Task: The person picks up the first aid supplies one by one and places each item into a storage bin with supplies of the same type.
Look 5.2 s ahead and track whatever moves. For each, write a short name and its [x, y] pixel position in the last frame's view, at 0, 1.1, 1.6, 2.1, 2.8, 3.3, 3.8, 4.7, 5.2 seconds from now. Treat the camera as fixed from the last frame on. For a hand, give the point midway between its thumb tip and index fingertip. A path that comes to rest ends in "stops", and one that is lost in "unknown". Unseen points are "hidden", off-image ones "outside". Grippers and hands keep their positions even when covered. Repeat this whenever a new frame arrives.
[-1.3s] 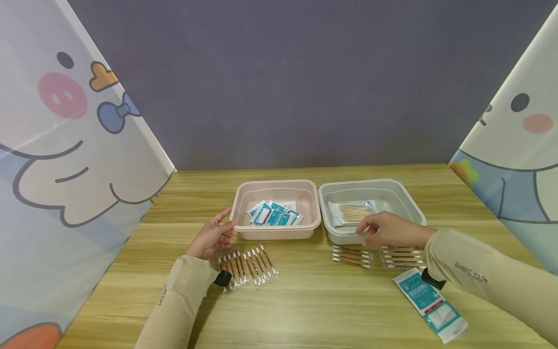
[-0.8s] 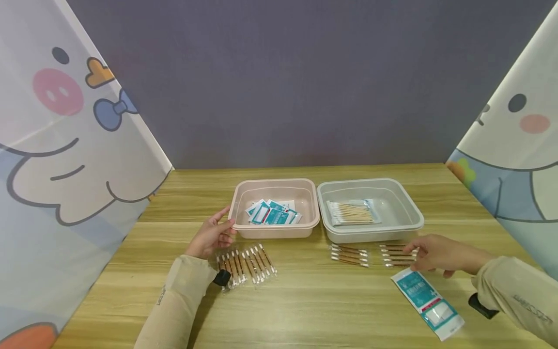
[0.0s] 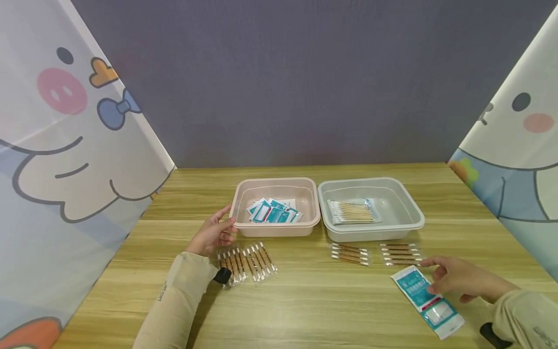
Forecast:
teal and white sachet: [428, 302] hidden [410, 284] [389, 265] [361, 236] [351, 219] [333, 209] [302, 192] [289, 188]

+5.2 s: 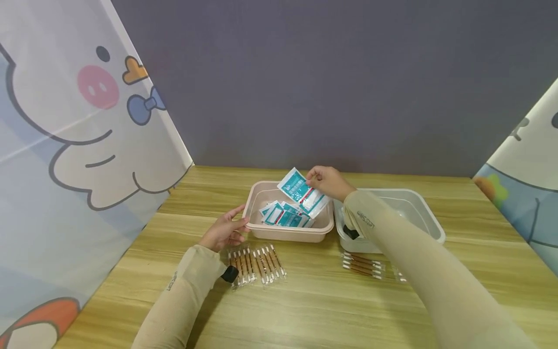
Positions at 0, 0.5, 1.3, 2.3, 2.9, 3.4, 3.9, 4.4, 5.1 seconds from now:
teal and white sachet: [303, 192] [297, 196] [296, 199] [299, 218] stops
left hand: [244, 214] [244, 214] [244, 214] [244, 214] [242, 215] [242, 216] [242, 217] [240, 218] [228, 228]
right hand: [306, 183] [300, 182] [297, 186] [300, 193] [330, 209] [373, 221] [432, 232] [446, 237] [447, 238]

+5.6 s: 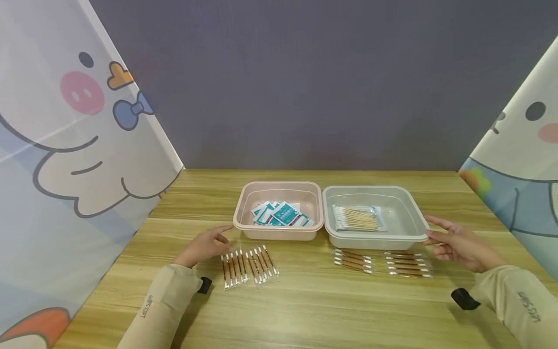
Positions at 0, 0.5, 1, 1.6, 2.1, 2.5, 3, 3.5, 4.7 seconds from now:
clear pack of brown swabs: [235, 269] [235, 269] [237, 267] [244, 266] [247, 268] [245, 268] [260, 262] [277, 254] [332, 208]
left hand: [229, 241] [229, 261] [224, 265] [227, 261] [238, 267] [234, 268] [245, 266] [264, 254] [323, 212]

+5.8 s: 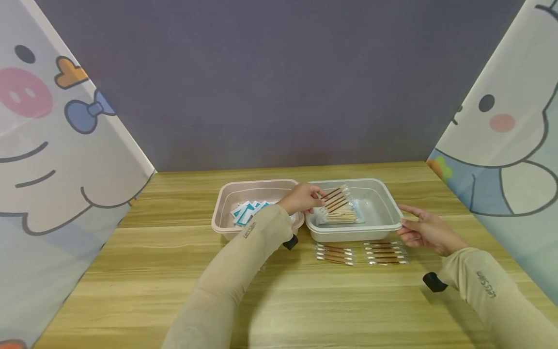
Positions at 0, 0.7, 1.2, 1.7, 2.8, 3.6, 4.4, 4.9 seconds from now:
clear pack of brown swabs: [336, 200] [347, 195] [352, 196] [344, 209] stops
clear pack of brown swabs: [335, 254] [335, 254] [335, 254] [335, 254] [335, 254] [336, 255] [334, 266] [334, 266]
left hand: [329, 202] [340, 198] [345, 197] [347, 196] [372, 247] [347, 264] [329, 269] [325, 273]

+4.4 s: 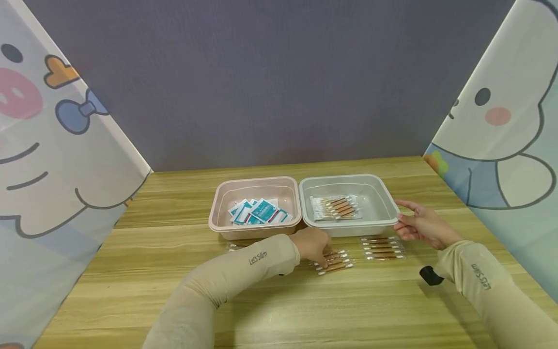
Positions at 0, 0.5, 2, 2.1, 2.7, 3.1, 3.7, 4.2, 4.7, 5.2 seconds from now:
clear pack of brown swabs: [334, 263] [334, 263] [345, 232] [344, 230] [339, 209] [338, 189] [344, 170] [348, 175] [349, 182] [338, 197]
left hand: [329, 266] [325, 270] [332, 242] [332, 240] [329, 216] [328, 197] [335, 182] [341, 185] [343, 192] [336, 193]

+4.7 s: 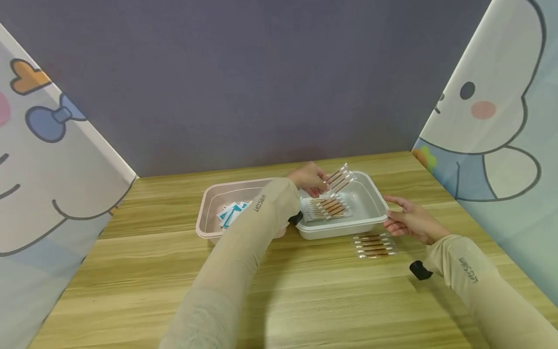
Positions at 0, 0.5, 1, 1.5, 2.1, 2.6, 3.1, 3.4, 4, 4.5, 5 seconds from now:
clear pack of brown swabs: [337, 180] [327, 197] [323, 205] [333, 208] stops
clear pack of brown swabs: [374, 245] [374, 245] [374, 245] [374, 245] [374, 245] [374, 245] [375, 245] [374, 246] [374, 257] [375, 260] [364, 283]
left hand: [331, 191] [324, 193] [317, 196] [332, 196] [369, 224] [384, 249] [377, 253] [373, 256] [367, 260] [362, 270] [348, 270]

